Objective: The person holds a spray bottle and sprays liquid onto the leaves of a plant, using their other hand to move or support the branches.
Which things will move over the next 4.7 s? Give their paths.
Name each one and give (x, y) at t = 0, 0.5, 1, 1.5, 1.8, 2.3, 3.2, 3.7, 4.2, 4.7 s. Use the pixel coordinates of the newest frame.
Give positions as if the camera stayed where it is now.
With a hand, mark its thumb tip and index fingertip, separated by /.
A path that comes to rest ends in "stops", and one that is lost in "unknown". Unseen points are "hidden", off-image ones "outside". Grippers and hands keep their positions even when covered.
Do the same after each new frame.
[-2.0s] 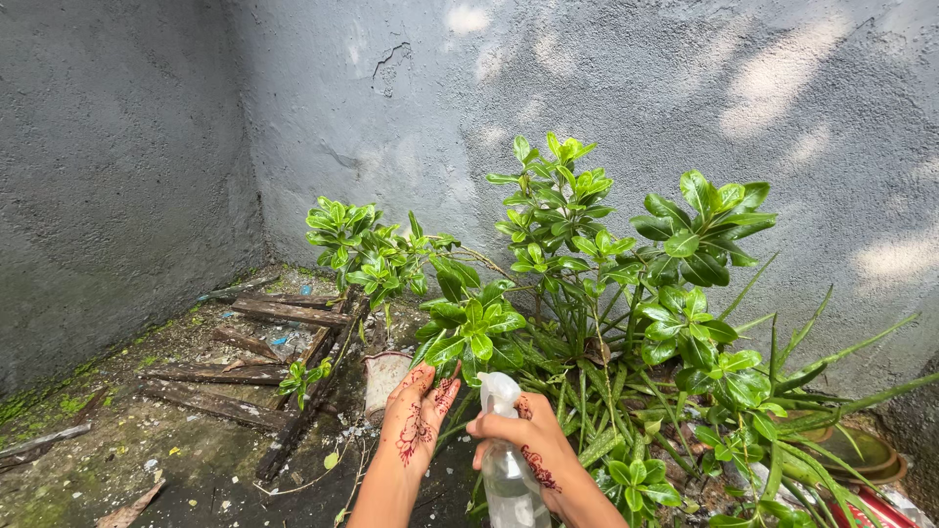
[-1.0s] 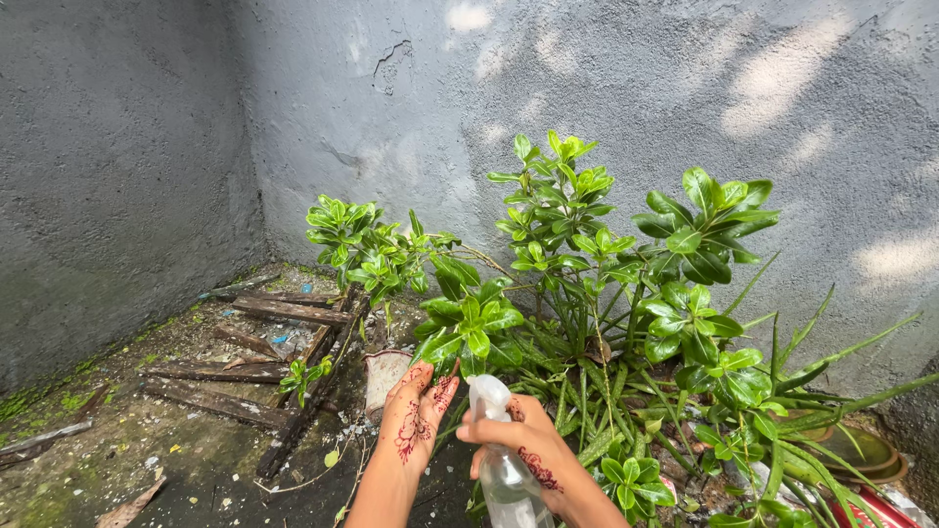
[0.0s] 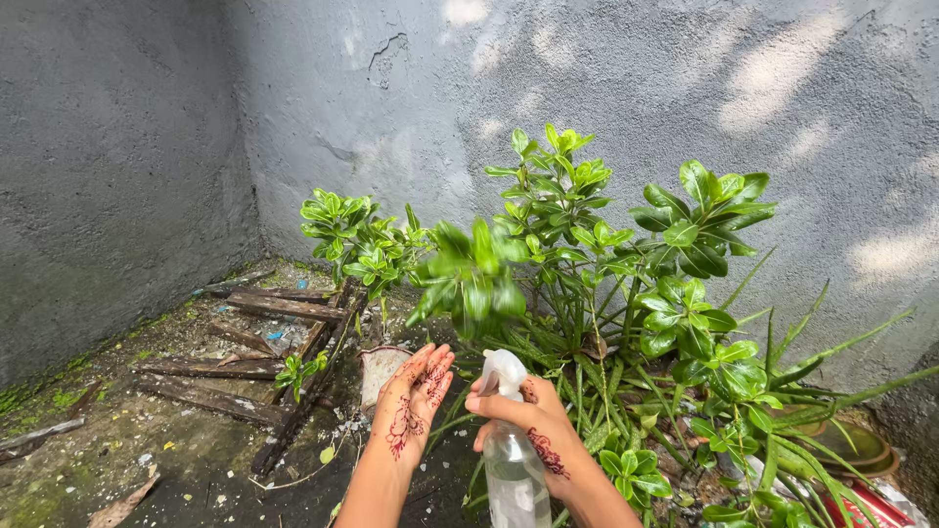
clear spray bottle with white nozzle: (514, 455) (515, 447) (509, 464) (504, 465) (504, 457) (499, 462) (480, 465) (482, 471) stops
leafy green plant branch: (469, 274) (469, 274) (453, 273) (469, 298) (478, 315) (469, 313) (466, 319) stops
left hand: (420, 361)/(431, 346) (415, 360)/(425, 346) (459, 347)/(448, 327) (460, 364)/(453, 344) (461, 372)/(456, 352) (448, 374)/(447, 362) (437, 390)/(440, 368) stops
right hand: (477, 400)/(475, 389) (480, 392)/(473, 371) (476, 417)/(473, 405) (474, 418)/(473, 410) (477, 419)/(480, 410) (472, 431)/(474, 408) (461, 445)/(461, 432) stops

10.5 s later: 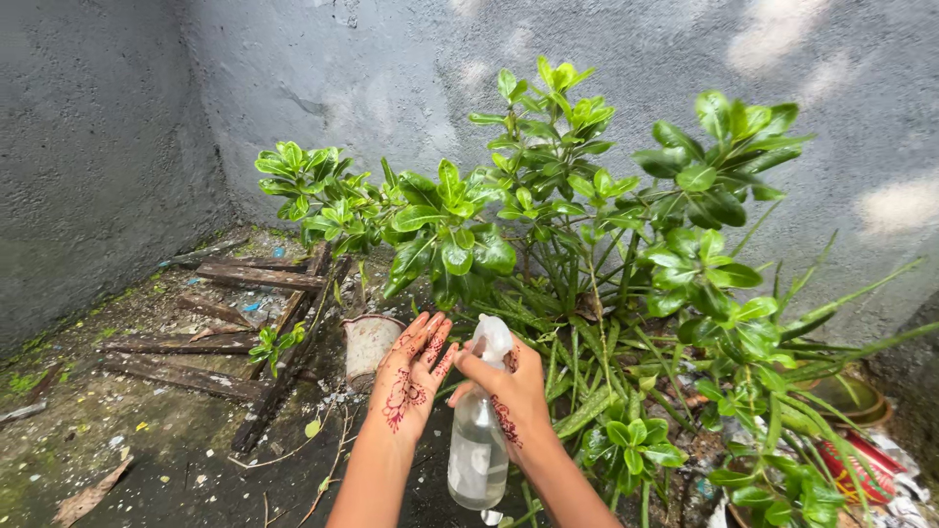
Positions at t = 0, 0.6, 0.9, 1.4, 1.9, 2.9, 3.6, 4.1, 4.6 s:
clear spray bottle with white nozzle: (480, 422) (464, 419) (457, 416) (450, 414) (449, 413) (447, 416) (445, 422) (449, 420) (465, 422)
left hand: (421, 334)/(425, 314) (394, 317)/(375, 295) (392, 300)/(395, 278) (398, 312)/(411, 295) (393, 312)/(406, 294) (393, 312)/(405, 295) (394, 312)/(402, 290) (389, 309)/(402, 291) (409, 313)/(418, 301)
right hand: (465, 359)/(469, 352) (443, 360)/(448, 353) (437, 358)/(443, 353) (435, 357)/(438, 357) (433, 357)/(438, 357) (426, 366)/(430, 355) (424, 370)/(422, 361) (432, 368)/(430, 365) (452, 355)/(461, 362)

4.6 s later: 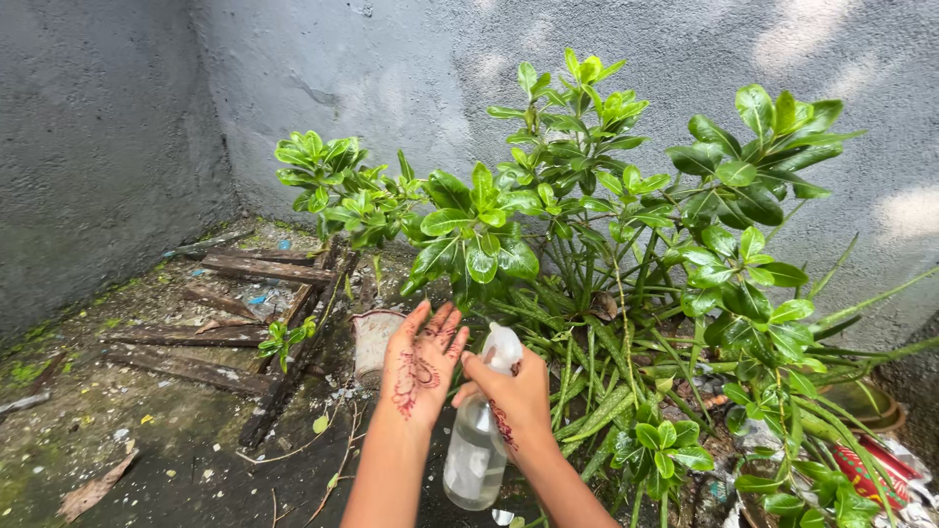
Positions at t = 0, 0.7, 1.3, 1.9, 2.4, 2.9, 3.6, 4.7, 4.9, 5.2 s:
clear spray bottle with white nozzle: (478, 424) (490, 429) (493, 427) (504, 417) (523, 270) (439, 251) (436, 396) (481, 425) (488, 427) (488, 421)
leafy green plant branch: (474, 230) (474, 230) (474, 230) (474, 230) (474, 230) (474, 230) (504, 277) (530, 296) stops
left hand: (421, 309)/(430, 298) (444, 306)/(452, 294) (444, 306)/(450, 295) (454, 313)/(451, 301) (509, 253)/(513, 176) (470, 237)/(418, 149) (474, 348)/(450, 314) (550, 378)/(529, 376) (555, 375)/(522, 388) (548, 365)/(520, 380)
right hand: (466, 354)/(475, 362) (476, 362)/(477, 365) (480, 363)/(486, 362) (491, 340)/(499, 333) (488, 134)/(518, 156) (417, 170)/(430, 137) (545, 279)/(554, 259) (584, 327)/(586, 314) stops

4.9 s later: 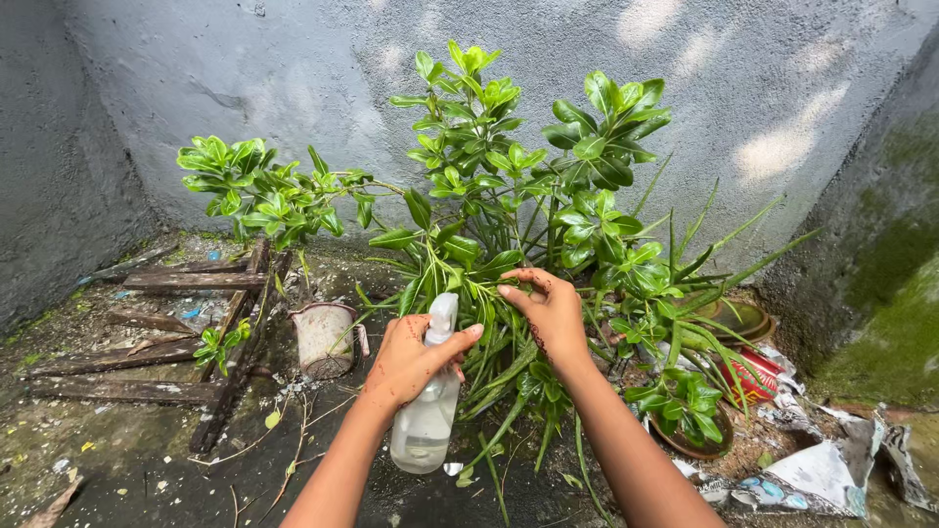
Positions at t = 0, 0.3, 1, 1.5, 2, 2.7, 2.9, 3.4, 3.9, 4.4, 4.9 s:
clear spray bottle with white nozzle: (428, 393) (427, 388) (416, 385) (406, 380) (397, 381) (396, 375) (396, 383) (391, 381) (382, 393) (384, 397) (411, 394)
left hand: (480, 335)/(456, 354) (473, 328)/(453, 348) (464, 325)/(448, 331) (450, 315)/(433, 332) (444, 316)/(433, 325) (432, 309)/(416, 330) (443, 313)/(429, 323) (424, 309)/(409, 331) (413, 327)/(406, 330) (420, 328)/(414, 335) (454, 331)/(436, 341)
right hand: (504, 292)/(505, 282) (503, 291)/(503, 282) (505, 286)/(509, 279) (508, 283)/(512, 276) (509, 280)/(512, 270) (514, 278)/(519, 268) (515, 277)/(522, 266) (515, 275)/(521, 268) (518, 270)/(525, 261) stops

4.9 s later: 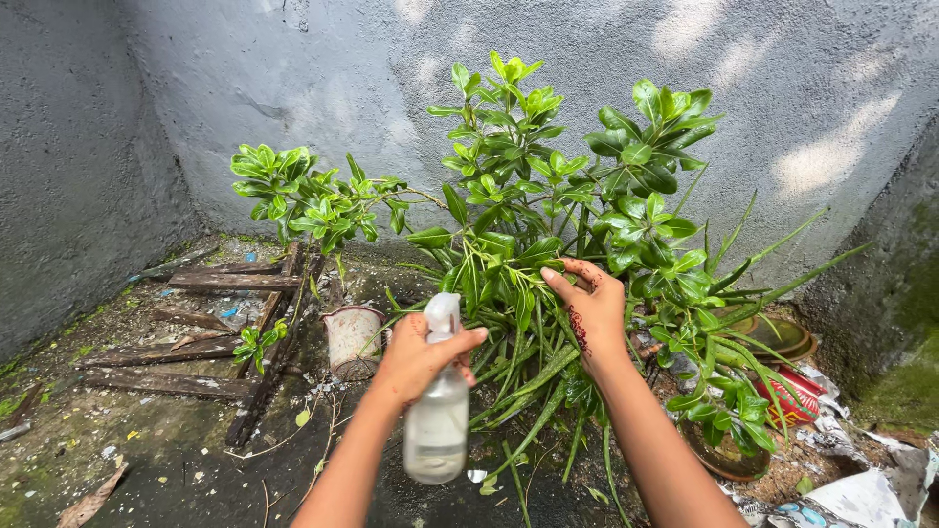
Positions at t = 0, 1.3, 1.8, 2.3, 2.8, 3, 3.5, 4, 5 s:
clear spray bottle with white nozzle: (439, 396) (484, 390) (482, 384) (487, 391) (495, 399) (493, 393) (486, 391) (483, 392) (434, 342)
leafy green plant branch: (489, 263) (488, 265) (488, 264) (486, 263) (486, 263) (487, 264) (485, 261) (485, 260) (425, 215)
left hand: (483, 337)/(465, 345) (521, 320)/(505, 335) (506, 313)/(501, 327) (521, 313)/(508, 331) (517, 309)/(515, 333) (511, 300)/(502, 333) (508, 300)/(495, 339) (506, 302)/(496, 334) (415, 242)/(425, 256)
right hand: (546, 275)/(553, 266) (545, 281)/(553, 272) (546, 281)/(553, 274) (542, 282)/(549, 274) (540, 279)/(549, 272) (541, 279)/(547, 271) (542, 279)/(549, 269) (540, 279)/(544, 272) (473, 285)/(493, 233)

